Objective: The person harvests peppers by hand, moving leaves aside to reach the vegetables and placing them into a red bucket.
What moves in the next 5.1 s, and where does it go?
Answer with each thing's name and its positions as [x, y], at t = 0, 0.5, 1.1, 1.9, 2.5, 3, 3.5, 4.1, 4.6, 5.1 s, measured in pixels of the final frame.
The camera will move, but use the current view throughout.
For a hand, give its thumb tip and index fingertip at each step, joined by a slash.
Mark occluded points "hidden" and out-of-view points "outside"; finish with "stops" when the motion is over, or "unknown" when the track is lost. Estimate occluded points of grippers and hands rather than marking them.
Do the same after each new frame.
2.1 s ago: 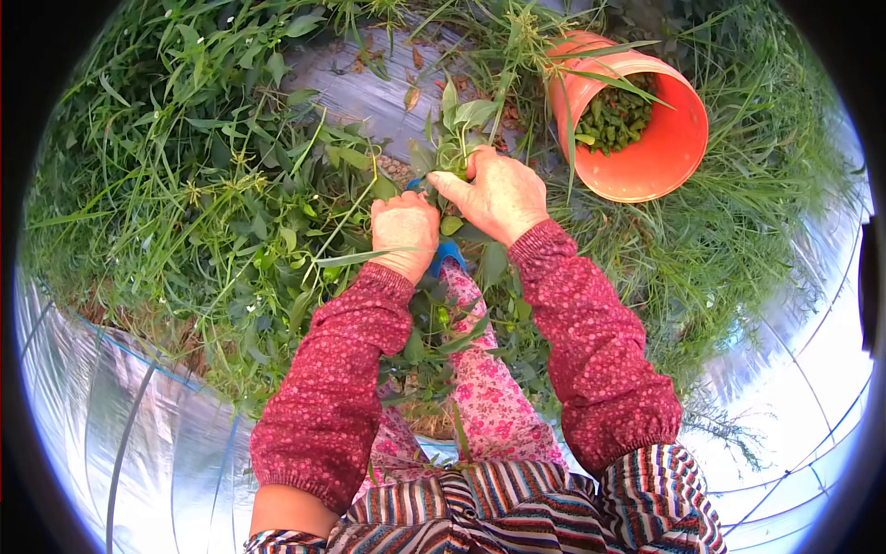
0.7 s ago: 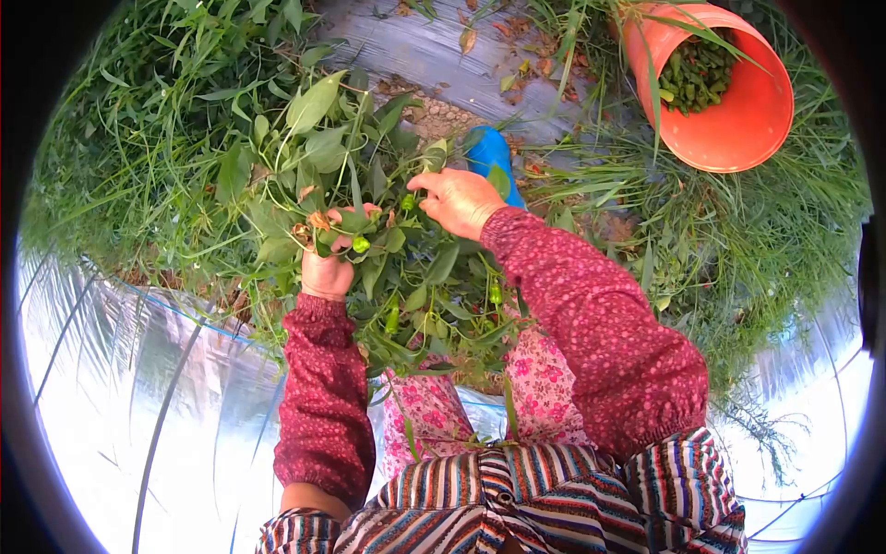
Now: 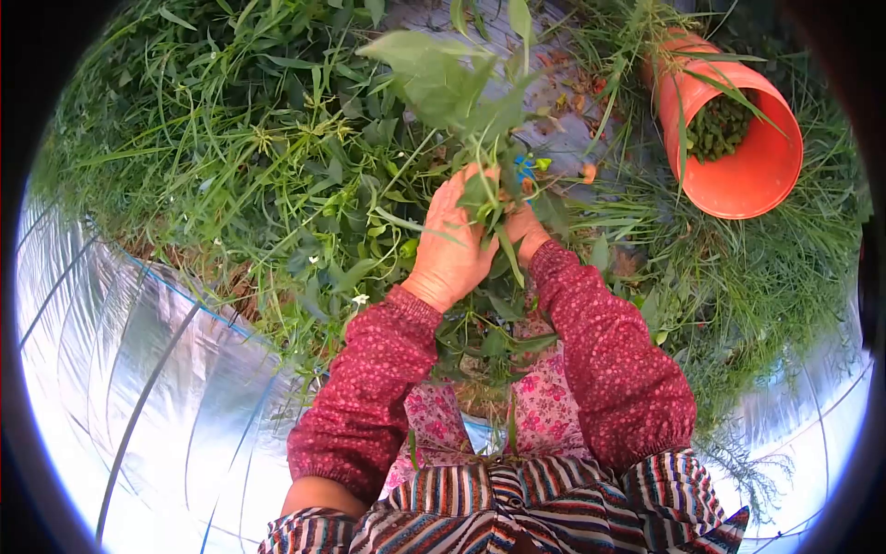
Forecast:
leafy pepper plant: [478, 194] [456, 230] [451, 229] [464, 244] [453, 259] [432, 256] [499, 234] [466, 241] [482, 269] [462, 243]
handful of green peppers: hidden hidden hidden [558, 286] [506, 278] [472, 273] [489, 292] [509, 315] [522, 311] hidden
left hand: [488, 226]/[493, 180] [431, 257]/[441, 243] [420, 244]/[425, 228] [454, 248]/[452, 243] [416, 258]/[411, 251] [366, 186]/[384, 185] [444, 129]/[459, 145] [404, 49]/[416, 67] [447, 102]/[437, 81] [410, 152]/[389, 108]
right hand: [495, 184]/[482, 175] [489, 181]/[496, 170] [476, 184]/[474, 172] [549, 251]/[540, 255] [513, 239]/[500, 218] [450, 288]/[451, 233] [465, 311]/[468, 249] [503, 337]/[491, 315] [504, 327]/[504, 312] [531, 328]/[528, 318]

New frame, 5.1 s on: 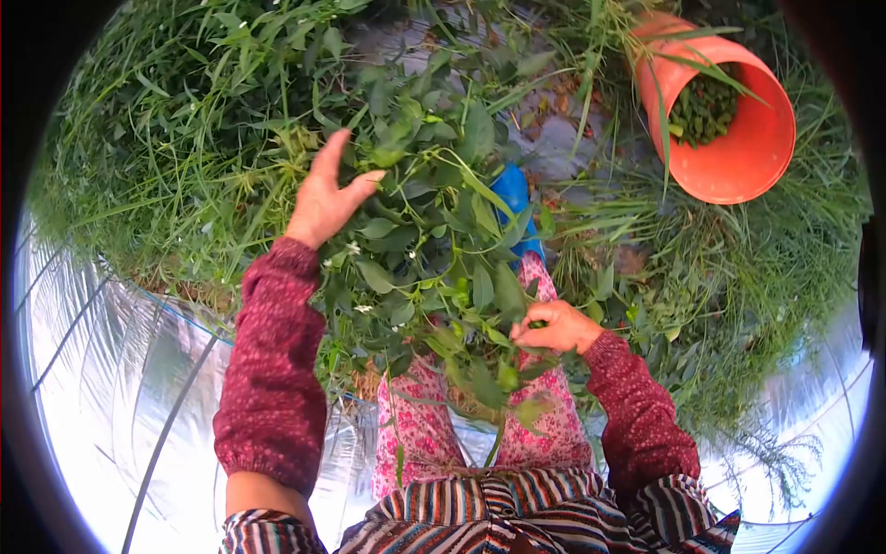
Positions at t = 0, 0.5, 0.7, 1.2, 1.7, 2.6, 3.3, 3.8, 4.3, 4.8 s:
leafy pepper plant: [443, 263] [497, 266] [478, 273] [433, 283] [412, 302] [392, 352] [442, 319] [448, 303] [439, 322] [448, 317]
left hand: [374, 181]/[351, 140] [439, 276]/[446, 250] [448, 276]/[453, 249] [445, 308]/[450, 268] [363, 283]/[337, 287] [370, 370]/[370, 350] [316, 307]/[314, 289] [392, 275]/[387, 251] [420, 292]/[408, 260] [441, 314]/[440, 278]
right hand: [520, 342]/[517, 332] [585, 277]/[577, 253] [474, 167]/[467, 157] [371, 255]/[380, 242] [438, 287]/[439, 268] [408, 340]/[412, 324] [440, 340]/[442, 329] [444, 346]/[439, 340] [387, 243]/[395, 239] [432, 247]/[412, 227]

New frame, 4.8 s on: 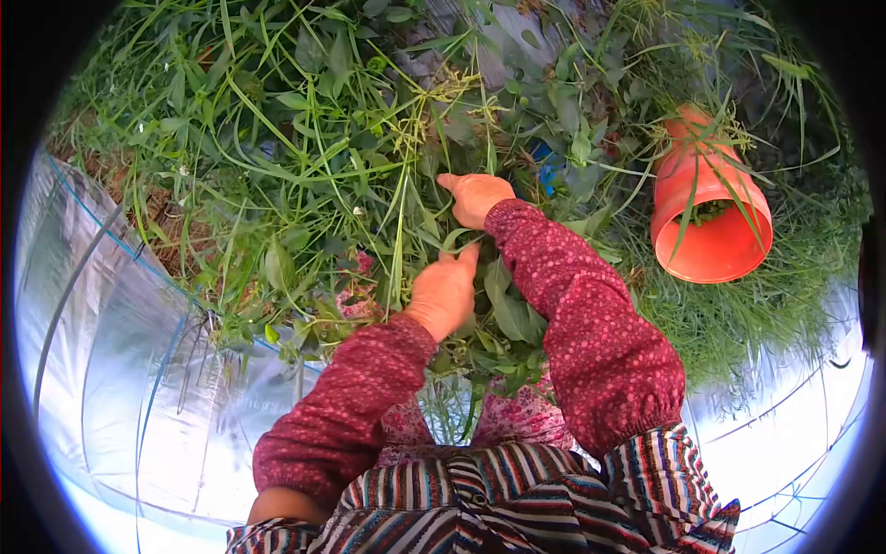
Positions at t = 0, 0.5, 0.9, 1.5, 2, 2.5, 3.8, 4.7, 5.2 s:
leafy pepper plant: [485, 291] [461, 287] [470, 294] [474, 293] [451, 282] [442, 274] [429, 241] stops
left hand: [460, 281]/[470, 243] [402, 186]/[398, 183] [456, 153]/[448, 161] [480, 202]/[477, 186] [386, 178]/[380, 162] [355, 142]/[366, 121] [332, 159]/[325, 151] [383, 98]/[381, 95] [278, 121]/[278, 122]
right hand: [464, 207]/[442, 174] [473, 227]/[452, 217] [465, 230]/[453, 223] [453, 209]/[448, 184] [460, 214]/[463, 209] [456, 213]/[462, 204] [363, 97]/[375, 93] [402, 128]/[389, 110] [469, 148]/[478, 124]

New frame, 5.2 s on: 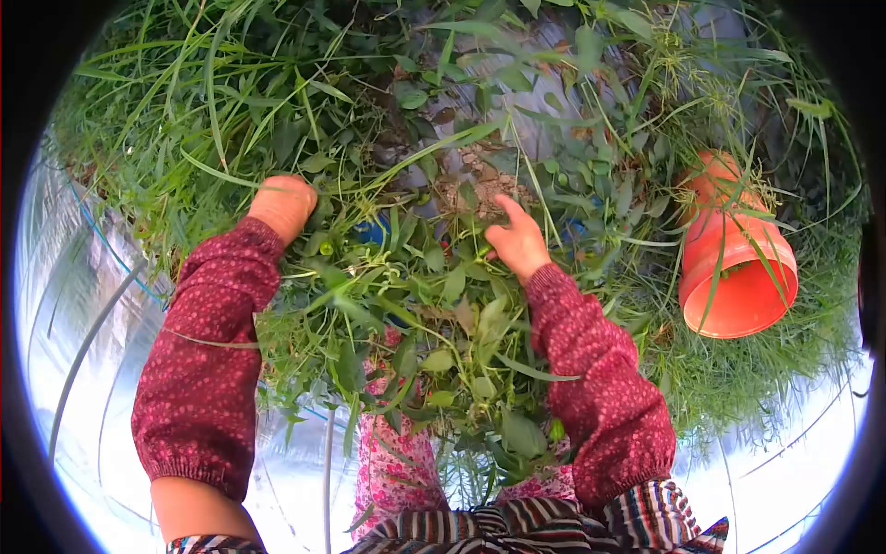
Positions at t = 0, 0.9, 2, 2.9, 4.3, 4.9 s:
leafy pepper plant: [457, 332] [457, 332] [457, 332] [457, 332] [481, 362] [465, 349]
handful of green peppers: hidden [496, 269] [481, 256] [486, 264] hidden hidden
red chili with green peppers: [453, 244] [453, 244] [453, 244] hidden [475, 274] [426, 143]
left hand: [295, 204]/[295, 204] [440, 206]/[441, 204] [427, 244]/[418, 234] [443, 268]/[421, 280] [479, 290]/[476, 264] [430, 156]/[414, 144]
right hand: [488, 231]/[498, 201] [481, 280]/[477, 244] [478, 275]/[476, 244] [479, 279]/[472, 253] [458, 294]/[465, 285] [458, 297]/[465, 286]

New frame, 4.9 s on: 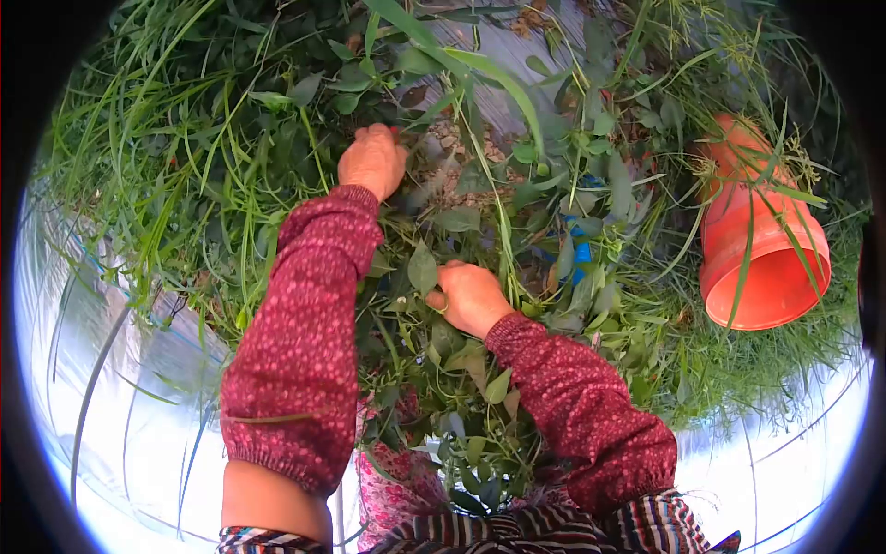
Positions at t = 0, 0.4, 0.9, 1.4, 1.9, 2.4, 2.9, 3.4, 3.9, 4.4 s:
handful of green peppers: hidden hidden hidden [439, 240] [711, 322] [800, 302] hidden hidden hidden hidden
red chili with green peppers: [392, 133] [378, 146] [355, 172] [387, 228] [625, 212] hidden hidden hidden hidden hidden
left hand: [394, 147]/[377, 136] [350, 159]/[346, 155] [365, 186]/[366, 174] [405, 252]/[406, 217] [641, 255]/[632, 231] [779, 284]/[770, 272] [333, 322]/[323, 295] [323, 287]/[323, 273] [357, 253]/[330, 226] [243, 239]/[251, 228]
right hand: [435, 300]/[444, 287] [432, 294]/[436, 281] [432, 272]/[430, 236] [410, 215]/[403, 168] [711, 270]/[689, 249] [761, 297]/[754, 280] [353, 271]/[339, 239] [459, 326]/[443, 321] [457, 334]/[438, 325] [472, 353]/[452, 347]

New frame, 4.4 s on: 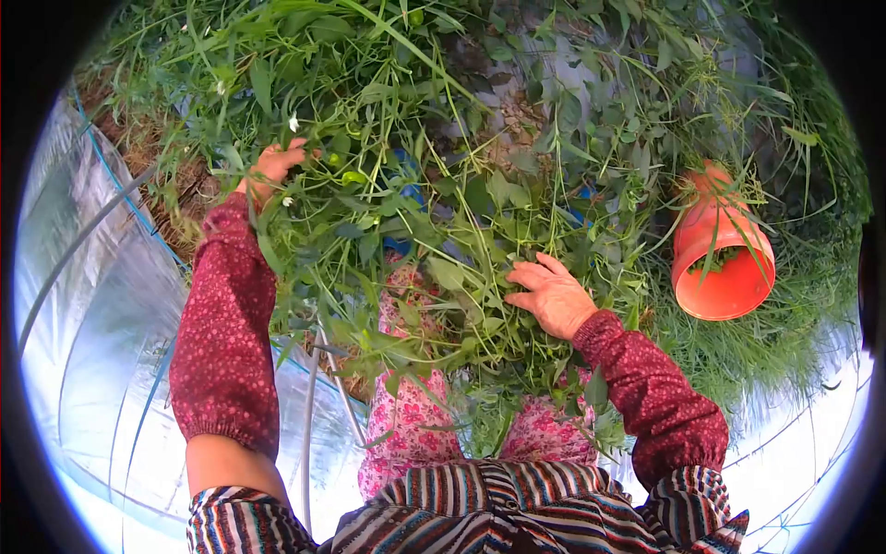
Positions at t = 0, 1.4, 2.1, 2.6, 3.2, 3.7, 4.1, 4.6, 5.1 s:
leafy pepper plant: [491, 305] [350, 268] stops
pepper plant tangled with grass: hidden [306, 105] [306, 105] [306, 105] [306, 105] [276, 72] [236, 67] [266, 57] [311, 92]
left hand: [301, 154]/[308, 148] [380, 256]/[384, 232] [281, 187]/[274, 173] [237, 187]/[243, 176] [155, 136]/[165, 127] [195, 78]/[184, 93] [220, 176]/[227, 164] [233, 116]/[243, 114] [257, 151]/[264, 147]
right hand: [534, 305]/[514, 299] [428, 228]/[397, 203] [432, 227]/[396, 206] [352, 155]/[325, 138] outside [204, 118]/[218, 87] [200, 48]/[212, 55] [230, 47]/[233, 59] [315, 73]/[323, 72]

